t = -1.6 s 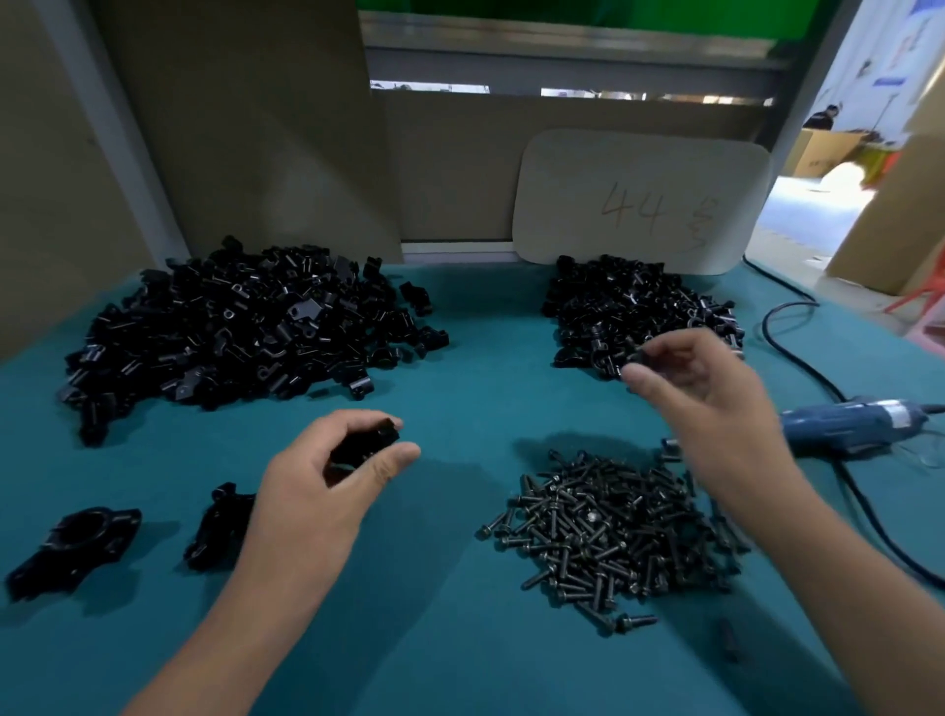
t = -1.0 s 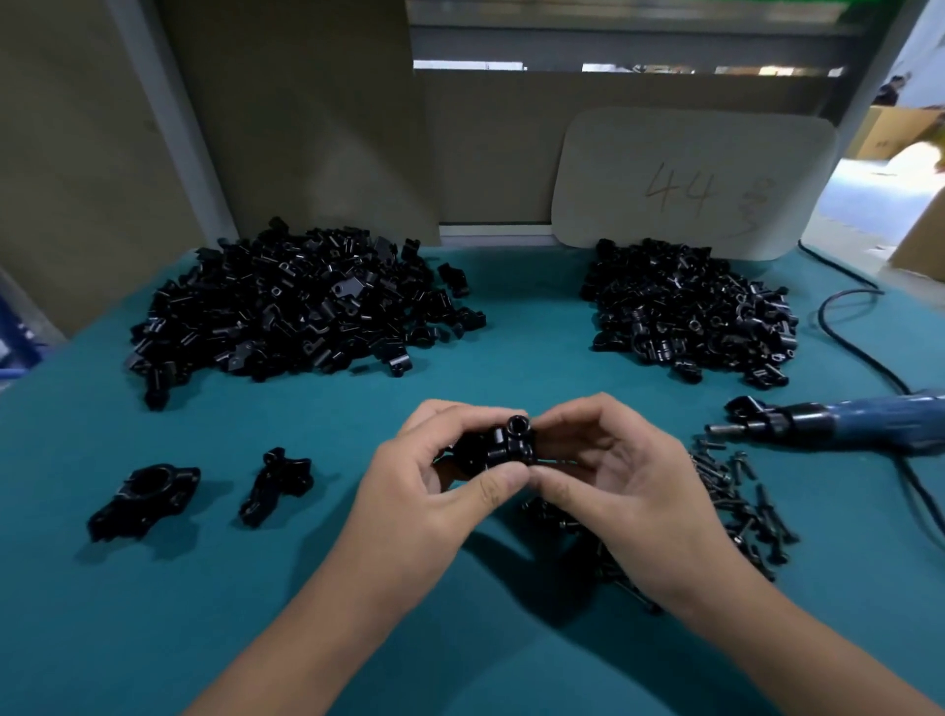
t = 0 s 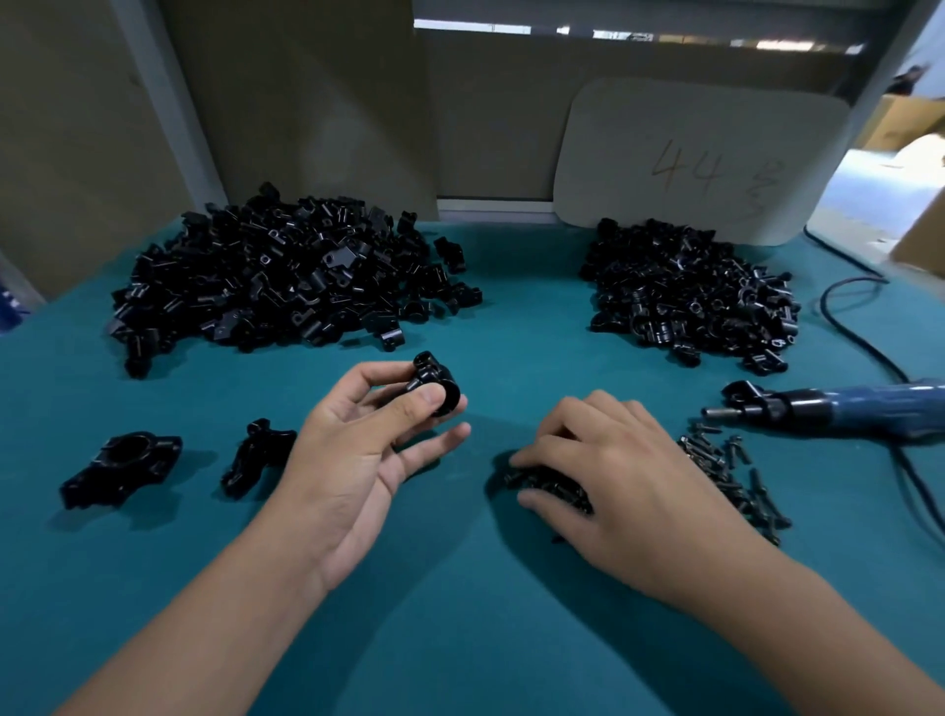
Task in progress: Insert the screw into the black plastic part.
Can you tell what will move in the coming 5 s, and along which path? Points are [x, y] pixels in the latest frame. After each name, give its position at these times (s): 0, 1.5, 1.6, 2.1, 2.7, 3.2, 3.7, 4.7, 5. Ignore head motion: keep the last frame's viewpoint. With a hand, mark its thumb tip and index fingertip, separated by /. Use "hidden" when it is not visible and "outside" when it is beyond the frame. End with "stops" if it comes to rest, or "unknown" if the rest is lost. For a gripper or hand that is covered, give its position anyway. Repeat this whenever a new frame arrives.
black plastic clamp body: [424, 388] hidden hidden [430, 398] [462, 436] [463, 445] [451, 415] [443, 403] [462, 415]
curved black plastic clamp cap: [444, 387] hidden hidden [469, 385] [509, 426] [511, 434] [478, 403] [465, 393] [484, 407]
dark metal screw: hidden hidden hidden [546, 394] [533, 420] [529, 436] [484, 387] [450, 358] [472, 374]
left hand: [440, 401]/[424, 383] [281, 316]/[251, 310] [298, 293]/[271, 287] [476, 410]/[461, 381] [512, 457]/[494, 423] [511, 468]/[499, 429] [472, 427]/[476, 403] [442, 383]/[474, 390] [467, 396]/[485, 402]
right hand: [515, 495]/[508, 463] [536, 459]/[496, 458] [531, 460]/[492, 450] [560, 404]/[563, 381] [544, 433]/[549, 412] [534, 449]/[537, 432] [587, 416]/[556, 403] [551, 425]/[547, 423] [575, 399]/[564, 379]

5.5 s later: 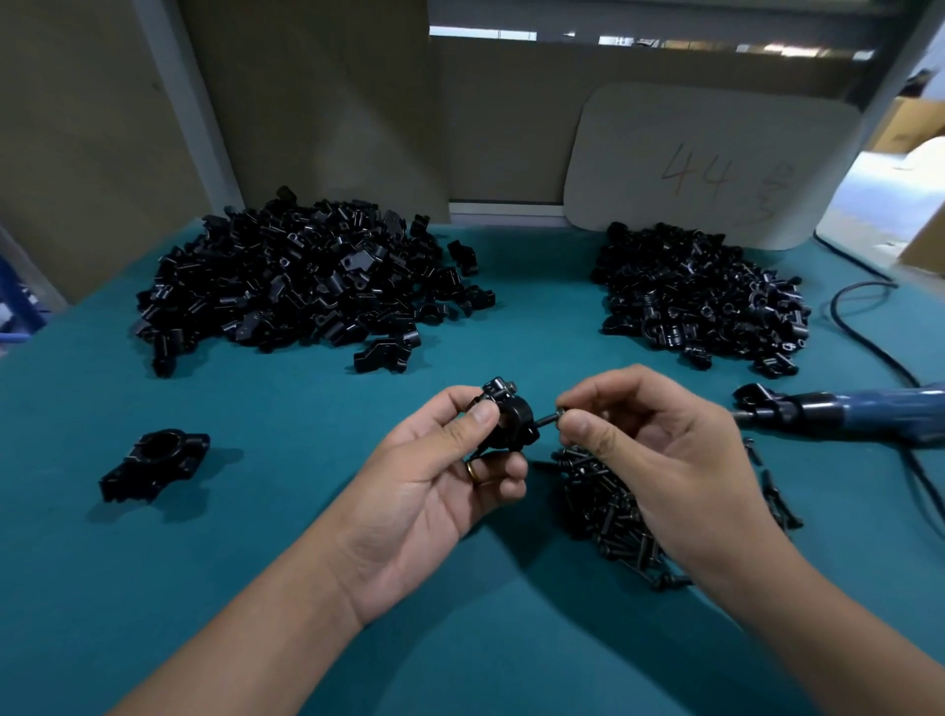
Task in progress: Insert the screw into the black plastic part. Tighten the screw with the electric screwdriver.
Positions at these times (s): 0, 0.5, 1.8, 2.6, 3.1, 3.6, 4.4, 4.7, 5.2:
black plastic clamp body: [498, 422] [507, 429] [493, 426] [504, 423] [514, 444] stops
curved black plastic clamp cap: [518, 415] [529, 422] [513, 419] [520, 418] [546, 441] stops
dark metal screw: [508, 387] [519, 391] [504, 391] [512, 399] [552, 427] stops
dark metal screw: [549, 419] [552, 430] [535, 426] [542, 428] [567, 458] hidden hidden hidden hidden
blue electric screwdriver: [874, 413] [874, 413] [859, 404] [787, 343] [758, 385] [749, 379] [743, 382] [739, 384] [736, 387]
left hand: [501, 414]/[504, 409] [511, 426]/[541, 416] [497, 404]/[511, 418] [494, 424]/[510, 425] [536, 446]/[538, 447] [539, 445]/[538, 443] [547, 451]/[541, 446] [541, 449]/[539, 445] [542, 445]/[546, 424]
right hand: [568, 425]/[566, 400] [563, 434]/[553, 416] [843, 380]/outside [808, 253]/[777, 291] [807, 303]/[777, 342] [809, 291]/[782, 334] [795, 296]/[771, 337] [785, 300]/[767, 339] [778, 305]/[762, 344]

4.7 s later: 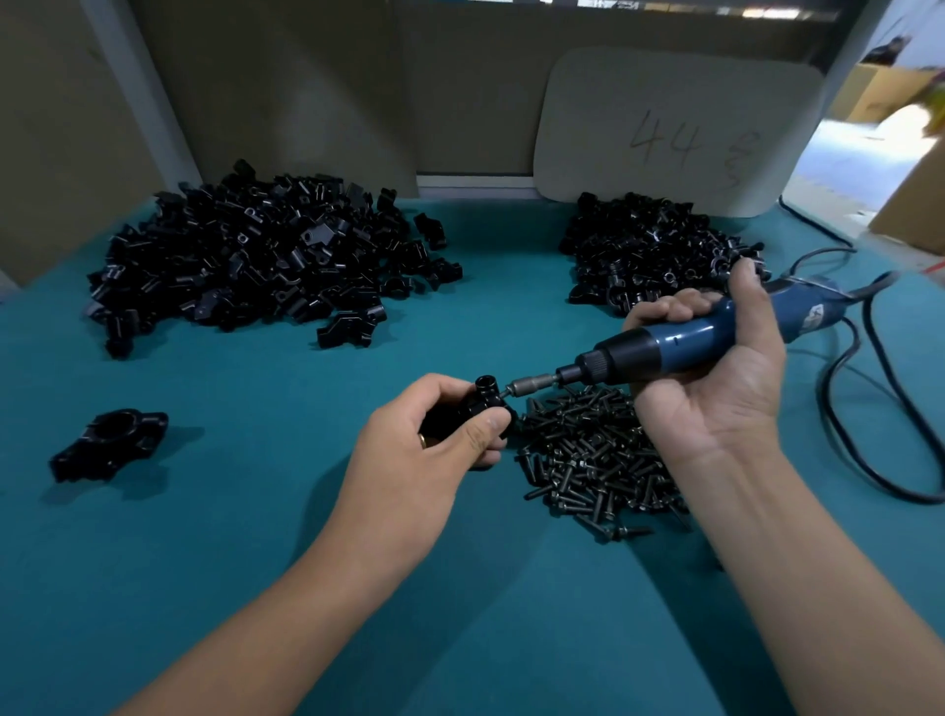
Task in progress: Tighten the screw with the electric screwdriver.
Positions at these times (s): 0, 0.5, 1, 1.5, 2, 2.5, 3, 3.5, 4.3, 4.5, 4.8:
black plastic clamp body: [461, 415] [463, 412] [469, 420] [468, 417] [468, 420] [468, 421] [470, 420] [470, 420] [481, 422] stops
curved black plastic clamp cap: [498, 403] [499, 402] [508, 411] [509, 408] [510, 413] [512, 414] [515, 416] stops
dark metal screw: [503, 393] [508, 394] [515, 400] [519, 400] [521, 402] [518, 402] [520, 401] [520, 399] hidden hidden hidden
left hand: [497, 412]/[495, 408] [496, 407]/[500, 387] [510, 418]/[515, 395] [507, 416]/[510, 388] [505, 417]/[511, 390] [510, 419]/[515, 396] [511, 422]/[513, 395] [505, 423]/[510, 400] [493, 412]/[511, 416] [498, 418]/[509, 414] [502, 419]/[506, 408]
right hand: [731, 260]/[715, 299] [726, 265]/[711, 304] [715, 279]/[719, 311] [718, 281]/[720, 314] [721, 279]/[723, 312] [721, 279]/[725, 311] [721, 280]/[729, 312] [719, 280]/[723, 313] [734, 273]/[727, 312] [752, 262]/[728, 311] [752, 263]/[725, 307]

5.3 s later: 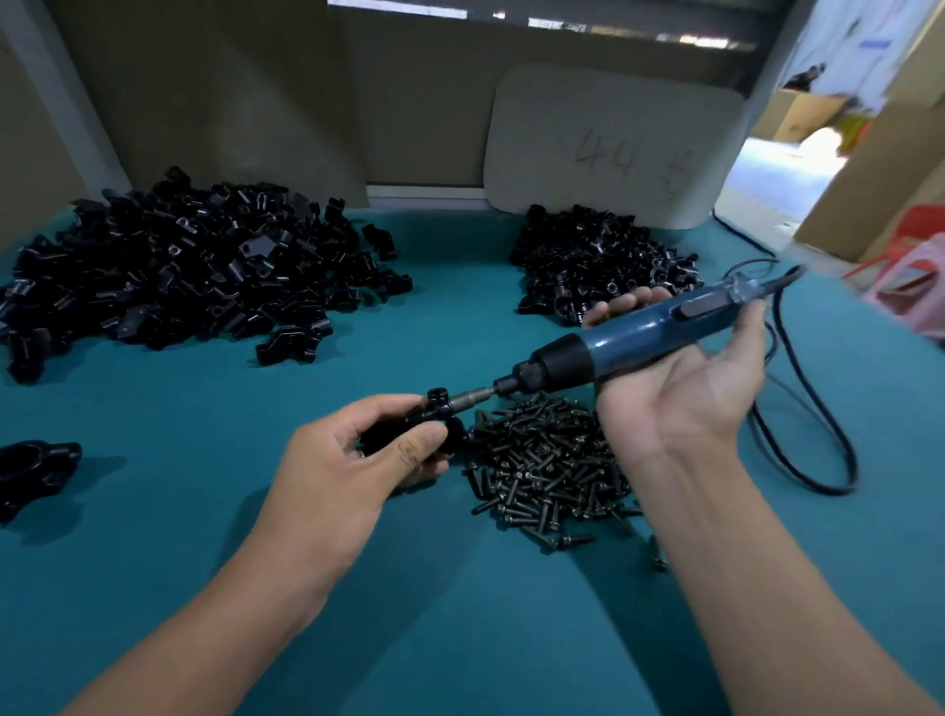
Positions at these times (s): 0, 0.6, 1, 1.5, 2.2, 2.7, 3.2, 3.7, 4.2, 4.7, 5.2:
black plastic clamp body: [402, 430] [406, 421] [411, 424] [394, 425] [403, 481] [405, 473] [405, 442] stops
curved black plastic clamp cap: [450, 422] [453, 410] [456, 413] [440, 411] [443, 456] [443, 444] [445, 422] [447, 427] [439, 430] [440, 433] [425, 415]
blue electric screwdriver: [623, 341] [619, 348] [629, 350] [613, 344] [596, 354] [603, 357] [616, 353] [619, 354] [607, 360] stops
left hand: [432, 430]/[432, 401] [447, 440]/[437, 390] [452, 436]/[441, 393] [437, 432]/[429, 395] [432, 422]/[439, 400] [437, 428]/[427, 388] [440, 442]/[432, 391] [445, 448]/[442, 414] [427, 455]/[416, 460] stops
right hand: [746, 292]/[661, 295] [727, 309]/[669, 292] [740, 288]/[670, 292] [664, 274]/[647, 289] [655, 269]/[623, 312] [668, 272]/[633, 319] [692, 274]/[644, 312] [673, 278]/[659, 314] [646, 292]/[646, 318] [644, 289]/[645, 319] [664, 283]/[643, 319]

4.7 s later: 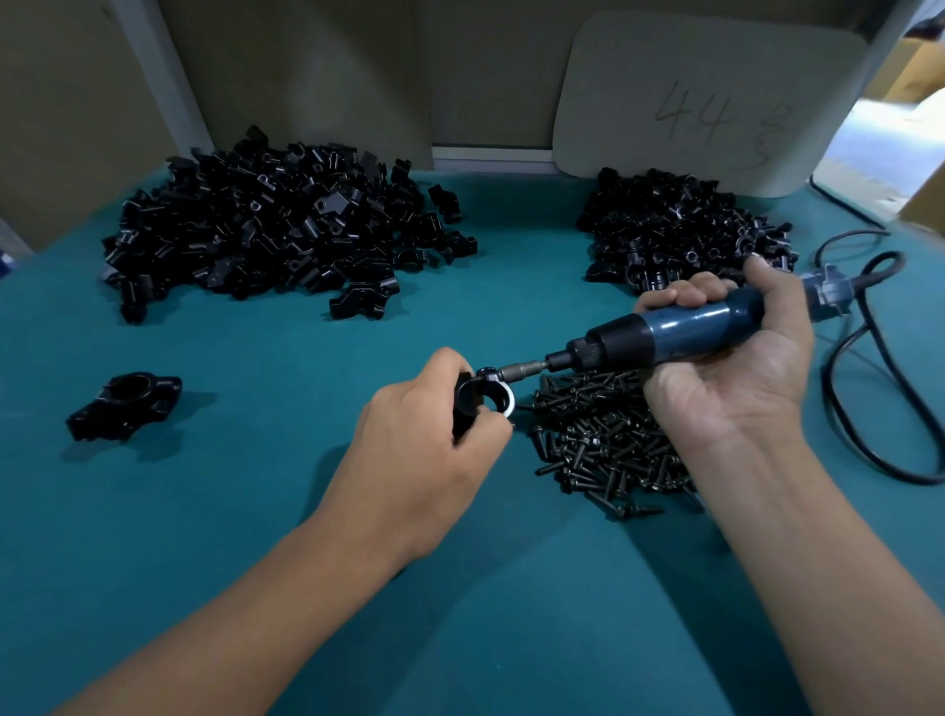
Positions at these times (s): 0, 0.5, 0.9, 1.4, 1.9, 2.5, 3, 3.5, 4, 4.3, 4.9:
black plastic clamp body: [465, 404] [465, 403] [468, 402] [471, 407] [474, 401] [471, 394] [469, 390] [470, 391] [473, 388] [476, 388] [481, 387]
curved black plastic clamp cap: [505, 393] [491, 374] [499, 381] [503, 388] [513, 381] [517, 385] [516, 381] [519, 386] [521, 385] [524, 385] [532, 385]
blue electric screwdriver: [682, 332] [683, 329] [685, 317] [692, 316] [697, 316] [704, 317] [706, 322] [706, 321] [703, 320] [707, 312] [722, 305]
left hand: [488, 414]/[473, 423] [492, 410]/[479, 420] [500, 407]/[486, 416] [500, 413]/[483, 421] [510, 393]/[499, 409] [498, 392]/[513, 391] [498, 387]/[512, 383] [499, 389]/[515, 389] [494, 385]/[510, 386] [496, 383]/[511, 387] [498, 382]/[519, 396]
right hand: [734, 254]/[731, 287] [758, 247]/[729, 287] [826, 248]/[724, 265] [830, 246]/[724, 257] [827, 246]/[734, 261] [821, 241]/[735, 270] [774, 249]/[740, 277] [790, 240]/[741, 274] [801, 235]/[742, 275] [804, 231]/[748, 266] [821, 217]/[771, 245]

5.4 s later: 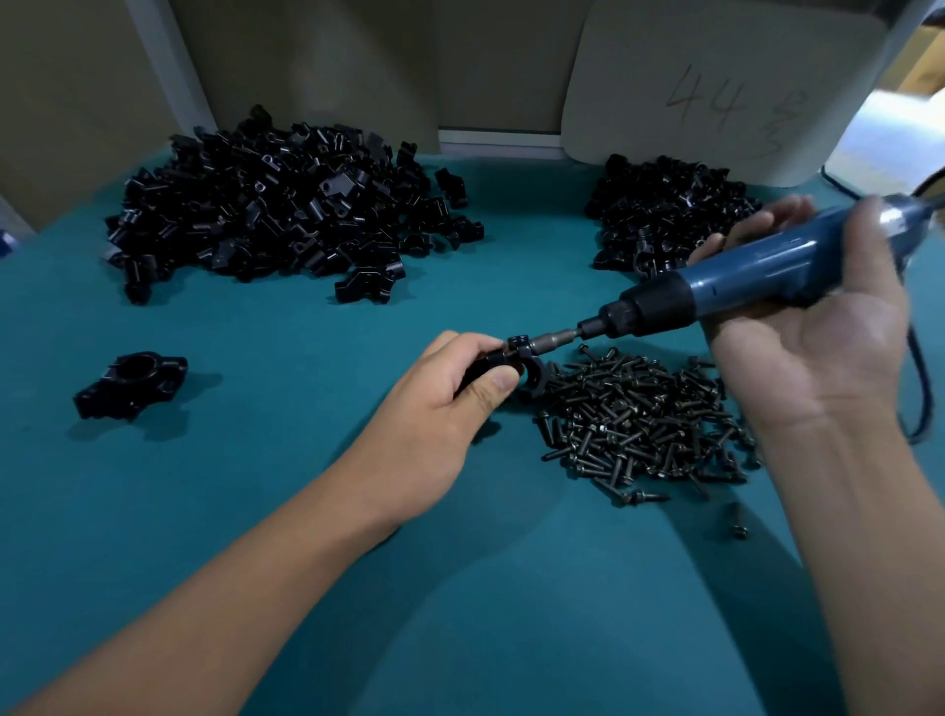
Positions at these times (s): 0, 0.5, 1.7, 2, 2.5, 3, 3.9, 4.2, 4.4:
black plastic clamp body: [483, 369] [470, 363] [469, 397] [475, 391] [453, 376] [455, 377] [455, 378] [440, 369] [443, 371]
curved black plastic clamp cap: [532, 366] [521, 363] [507, 366] [500, 374] [479, 352] [479, 354] [469, 370] [458, 358] [463, 359]
dark metal screw: hidden hidden hidden hidden hidden hidden [468, 340] [452, 326] [458, 326]
dark metal screw: hidden hidden [530, 391] [519, 391] [496, 363] [499, 364] [481, 387] [470, 376] [475, 375]
blue electric screwdriver: [731, 281] [717, 280] [697, 285] [705, 280] [704, 294] [705, 293] [672, 300] stops
left hand: [507, 366]/[522, 367] [495, 361]/[516, 368] [486, 337]/[511, 379] [493, 328]/[496, 390] [456, 309]/[471, 369] [458, 313]/[473, 369] [445, 333]/[434, 394] [438, 325]/[437, 382] [441, 322]/[435, 371]
right hand: [849, 199]/[792, 207] [841, 194]/[784, 218] [792, 206]/[749, 226] [833, 197]/[776, 226] [810, 203]/[753, 236] [821, 209]/[760, 240] [774, 204]/[722, 236] stops

